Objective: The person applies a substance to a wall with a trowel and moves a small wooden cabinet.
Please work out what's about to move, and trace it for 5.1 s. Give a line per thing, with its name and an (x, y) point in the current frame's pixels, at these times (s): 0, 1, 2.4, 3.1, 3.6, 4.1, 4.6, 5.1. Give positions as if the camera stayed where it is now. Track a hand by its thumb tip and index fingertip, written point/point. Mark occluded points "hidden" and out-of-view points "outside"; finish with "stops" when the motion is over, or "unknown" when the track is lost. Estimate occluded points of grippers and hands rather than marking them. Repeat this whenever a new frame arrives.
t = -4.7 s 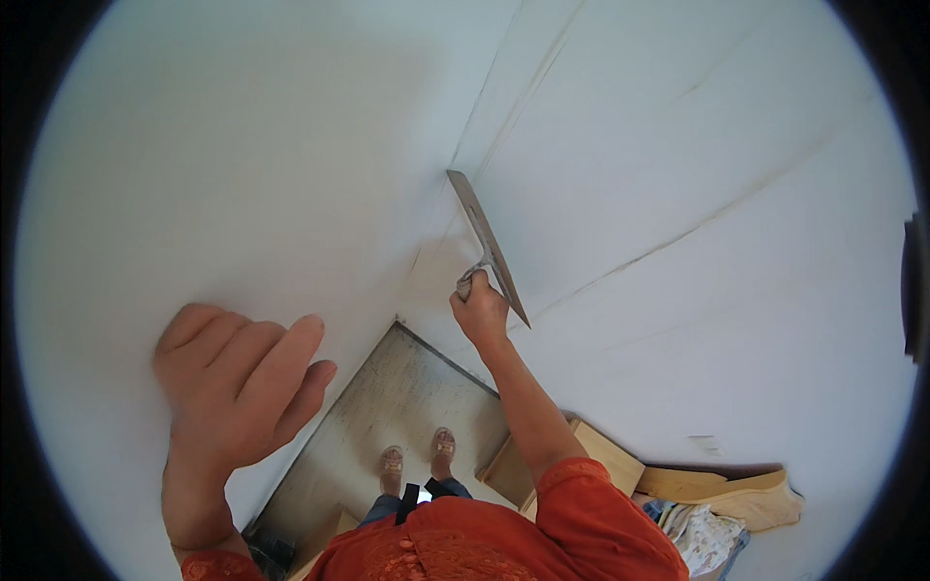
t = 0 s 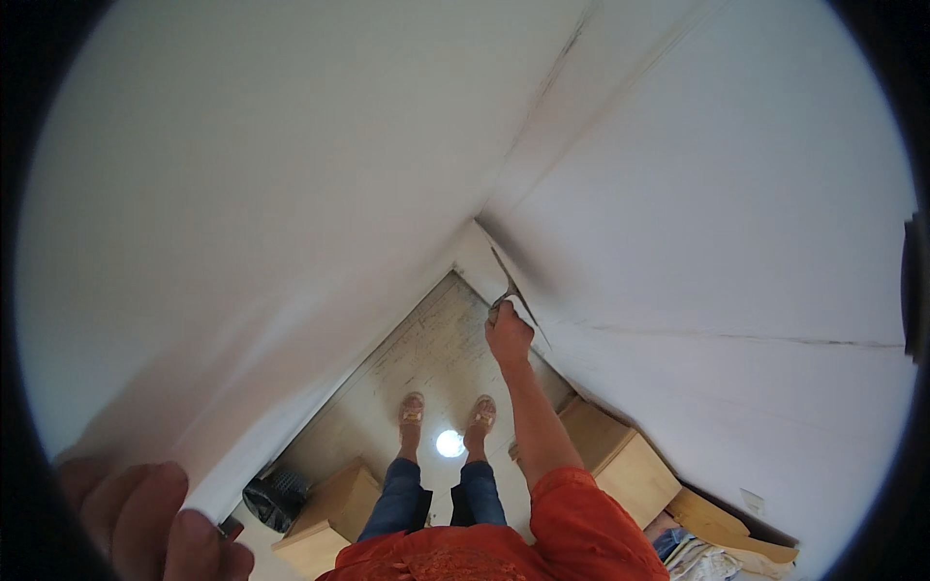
metal plastering trowel: (511, 286) (592, 223) (631, 185) (579, 291) (678, 400) hidden hidden hidden
left hand: outside/(207, 538) (281, 481)/(268, 481) (300, 482)/(285, 482) unknown
right hand: (489, 320)/(502, 311) (534, 282)/(560, 272) (558, 252)/(592, 245) (522, 347)/(543, 339) (540, 451)/(595, 448) unknown

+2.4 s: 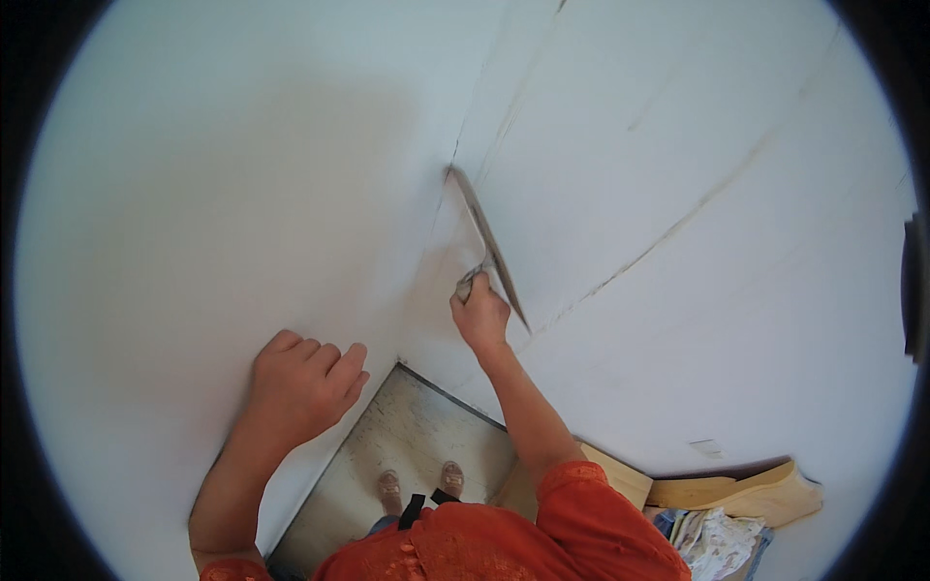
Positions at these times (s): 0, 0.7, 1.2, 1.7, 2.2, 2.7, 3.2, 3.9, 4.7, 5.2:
metal plastering trowel: (488, 248) (481, 321) (509, 311) hidden hidden hidden hidden (532, 345) (467, 408) hidden
left hand: (352, 373)/(353, 355) (426, 175)/(442, 141) (369, 187)/(378, 146) (255, 490)/(248, 496) (256, 516)/(250, 520) (260, 506)/(253, 511) (256, 515)/(250, 522) (238, 537)/(232, 545) (244, 532)/(239, 537) (259, 480)/(254, 484)
right hand: (458, 293)/(475, 284) (455, 364)/(467, 357) (466, 374)/(491, 359) unknown

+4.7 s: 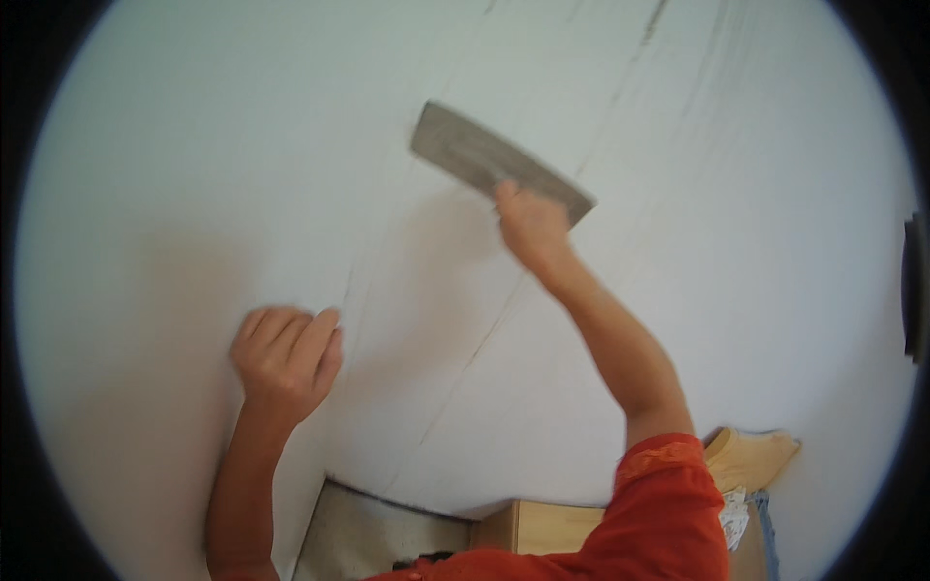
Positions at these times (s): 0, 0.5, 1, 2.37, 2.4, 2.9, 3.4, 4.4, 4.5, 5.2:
metal plastering trowel: (501, 168) (629, 47) (630, 49) outside outside outside (563, 2) (556, 6) outside (575, 3)
left hand: (329, 328)/(332, 317) (332, 309)/(335, 300) (312, 340)/(316, 331) (321, 351)/(319, 342) (319, 349)/(317, 340) (312, 355)/(311, 348) (313, 339)/(313, 332) (318, 349)/(317, 340) stops
right hand: (510, 207)/(513, 205) (629, 63)/(634, 58) (639, 72)/(639, 61) outside outside outside (576, 21)/(574, 12) (571, 24)/(573, 14) (583, 7)/(584, 2) (587, 24)/(584, 16)

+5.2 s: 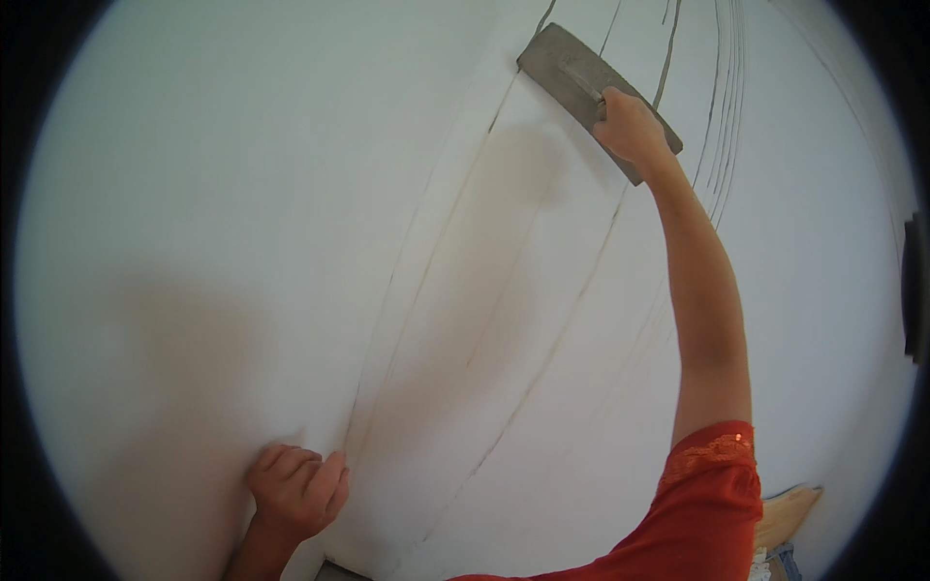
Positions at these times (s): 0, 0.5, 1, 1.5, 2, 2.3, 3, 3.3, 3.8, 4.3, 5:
metal plastering trowel: (599, 100) (597, 105) (591, 112) (584, 121) (672, 70) (654, 85) (727, 104) (707, 122) (700, 139) (686, 163) (703, 142)
left hand: (337, 469)/(337, 463) (334, 466)/(334, 460) (336, 465)/(335, 457) (336, 452)/(336, 442) (323, 454)/(322, 443) (329, 449)/(328, 438) (319, 454)/(320, 446) (308, 452)/(309, 445) (312, 464)/(317, 455) (323, 479)/(327, 472) (385, 473)/(388, 467)
right hand: (611, 123)/(608, 114) (603, 121)/(603, 112) (600, 131)/(596, 124) (597, 157)/(596, 146) (670, 75)/(672, 70) (673, 103)/(672, 101) (729, 112)/(730, 105) (726, 144)/(723, 135) (720, 164)/(719, 157) (707, 187)/(706, 175) (705, 159)/(702, 148)

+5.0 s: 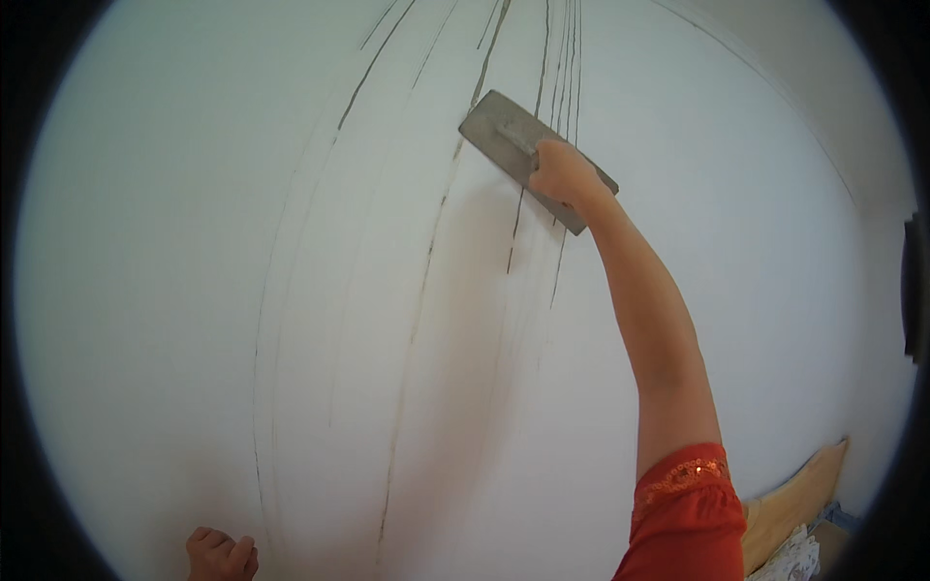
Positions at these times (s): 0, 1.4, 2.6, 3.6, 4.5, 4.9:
metal plastering trowel: (538, 160) (581, 199) (598, 235) (592, 88) (584, 128) (590, 140)
left hand: (249, 550)/(247, 544) outside/(251, 575) outside outside outside outside
right hand: (543, 178)/(541, 168) (609, 229)/(610, 220) (635, 265)/(636, 250) (600, 89)/(602, 85) (595, 144)/(594, 136) (604, 149)/(603, 142)

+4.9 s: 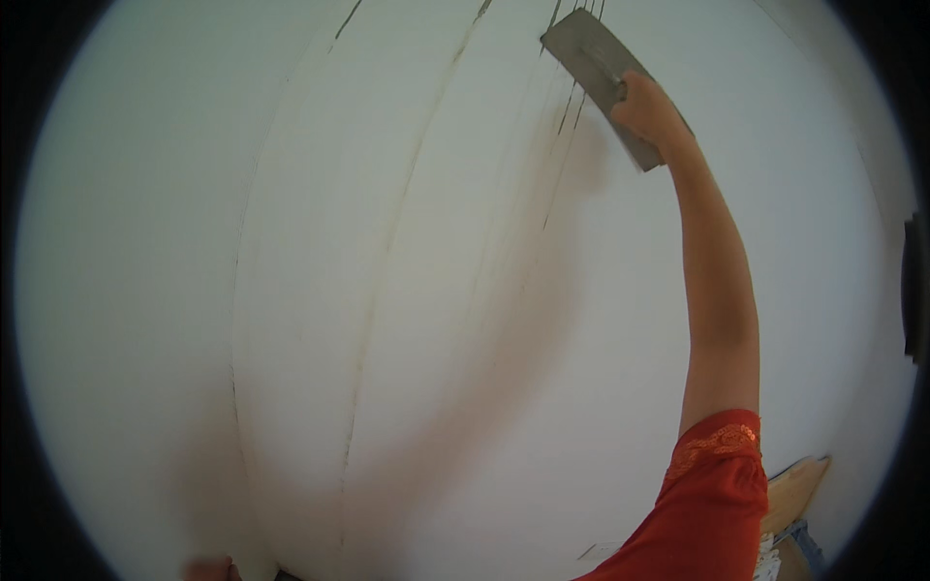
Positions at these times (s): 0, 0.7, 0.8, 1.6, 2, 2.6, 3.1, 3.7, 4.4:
metal plastering trowel: (616, 89) (499, 347) (534, 330) (639, 561) (616, 563) outside hidden hidden hidden
left hand: (232, 567)/(230, 561) outside outside outside outside unknown
right hand: (627, 100)/(627, 92) (482, 470)/(473, 463) (465, 536)/(459, 529) outside outside unknown

